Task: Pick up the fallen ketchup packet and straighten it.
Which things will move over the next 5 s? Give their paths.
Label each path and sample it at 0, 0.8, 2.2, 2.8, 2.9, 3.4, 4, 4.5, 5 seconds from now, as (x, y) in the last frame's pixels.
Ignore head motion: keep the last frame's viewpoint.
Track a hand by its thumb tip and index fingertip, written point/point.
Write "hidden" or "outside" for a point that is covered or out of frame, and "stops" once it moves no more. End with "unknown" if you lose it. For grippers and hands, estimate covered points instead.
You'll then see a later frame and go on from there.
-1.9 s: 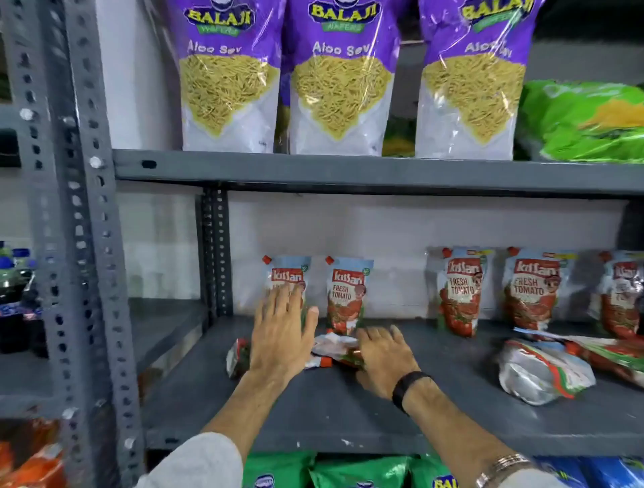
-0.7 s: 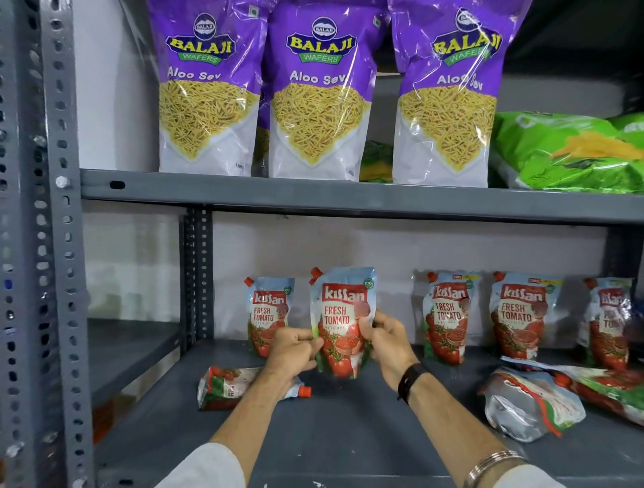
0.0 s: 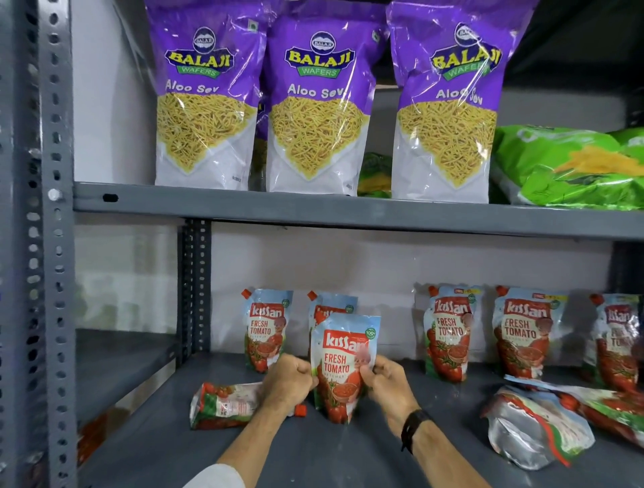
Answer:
small Kissan ketchup pouch: (234, 403) (242, 402) (243, 362) stops
large Kissan ketchup pouch: (536, 427) (536, 427) (536, 427) (536, 427) (536, 427) (536, 427) (536, 427) (539, 429) (496, 404)
left hand: (314, 382)/(312, 393) (274, 427)/(274, 402) (222, 348)/(231, 343) (219, 396)/(231, 380) (217, 390)/(228, 381) (213, 405)/(203, 402) (415, 442)/(403, 461) (617, 445)/(577, 424) (555, 404)/(555, 403)
right hand: (362, 368)/(350, 361) (307, 391)/(312, 413) (244, 381)/(252, 363) (280, 400)/(272, 392) (284, 398)/(272, 394) (286, 404)/(283, 402) (466, 413)/(478, 432) (602, 418)/(616, 437) (612, 456)/(620, 464)

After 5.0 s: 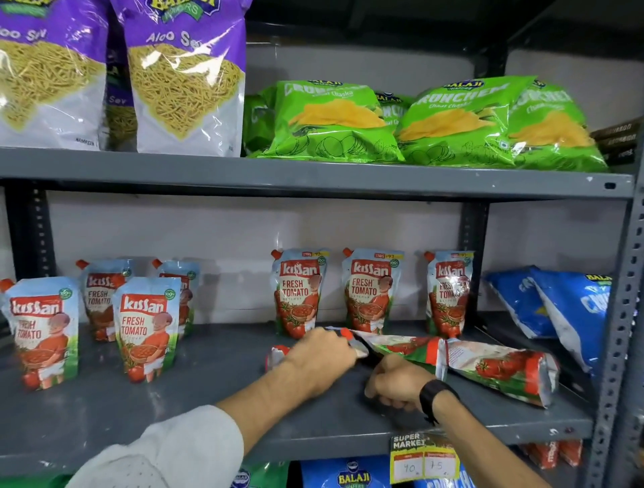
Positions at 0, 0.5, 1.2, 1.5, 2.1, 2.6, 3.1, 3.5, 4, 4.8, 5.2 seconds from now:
large Kissan ketchup pouch: (307, 354) (283, 319) (297, 315) (299, 309) (296, 315) stops
large Kissan ketchup pouch: (404, 351) (404, 351) (404, 351) (404, 351) (404, 351) (404, 351) (399, 362) (418, 352) (406, 317) (402, 303) (399, 314)
left hand: (331, 349)/(336, 349) (260, 286)/(264, 292) (262, 277)/(272, 271) (264, 273)/(270, 261) (264, 278)/(270, 268) (261, 287)/(265, 278) (300, 377)/(287, 397) (326, 378)/(332, 386) (374, 320)/(373, 319) (368, 279)/(372, 280) (364, 289)/(365, 288)
right hand: (370, 390)/(373, 396) (305, 324)/(297, 348) (311, 304)/(309, 309) (315, 302)/(314, 306) (313, 308)/(310, 308) (323, 336)/(321, 317) (349, 367)/(356, 351) (369, 328)/(368, 330) (434, 288)/(426, 298) (434, 301)/(430, 299) (433, 312)/(427, 311)

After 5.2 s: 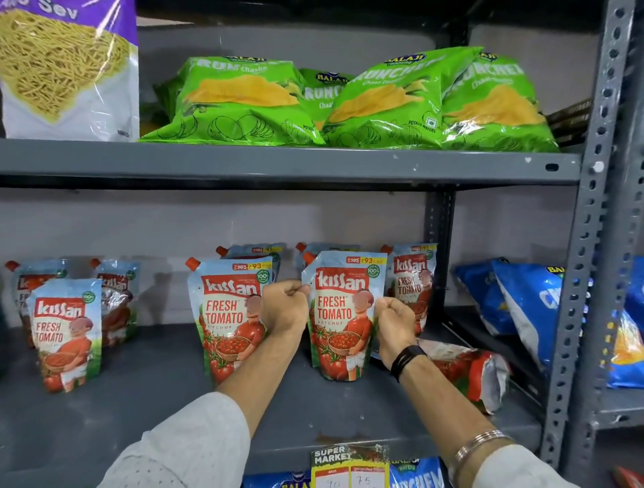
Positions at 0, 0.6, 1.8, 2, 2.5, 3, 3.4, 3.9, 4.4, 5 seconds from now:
large Kissan ketchup pouch: (463, 369) (463, 369) (457, 318) (454, 308) (435, 298) (429, 314) (426, 310) (428, 309) (430, 309) (438, 309)
left hand: (305, 287)/(307, 285) (297, 308)/(297, 306) (411, 332)/(422, 344) (420, 305)/(433, 306) (404, 282)/(414, 289) (399, 302)/(407, 321) (408, 336)/(413, 324) (403, 347)/(407, 348) (402, 352)/(406, 349) (338, 345)/(336, 350)
right hand: (380, 311)/(372, 309) (388, 322)/(377, 315) (478, 276)/(471, 291) (495, 265)/(481, 273) (482, 274)/(471, 272) (472, 289)/(460, 287) (467, 323)/(455, 315) (471, 352)/(465, 353) (476, 354)/(470, 355) (421, 344)/(422, 343)

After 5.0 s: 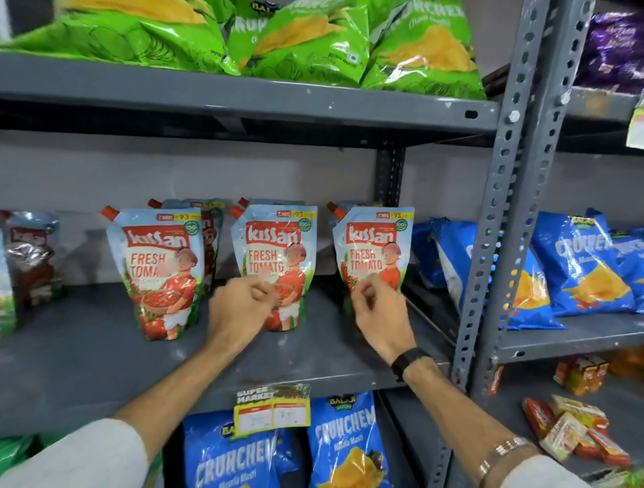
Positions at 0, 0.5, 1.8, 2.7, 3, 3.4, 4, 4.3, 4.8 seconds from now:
small Kissan ketchup pouch: (5, 292) (5, 292) (5, 292) (5, 292) (5, 292) (5, 292) outside outside outside
large Kissan ketchup pouch: (158, 272) (158, 272) (158, 272) (174, 274) stops
left hand: (272, 296)/(268, 301) (268, 317)/(255, 292) (139, 320)/(119, 304) (162, 329)/(157, 298) (114, 329)/(111, 311) outside outside outside outside
right hand: (352, 294)/(353, 293) (283, 314)/(288, 294) (188, 317)/(208, 300) (180, 321)/(191, 300) (168, 298)/(193, 304) outside/(5, 324) outside outside outside

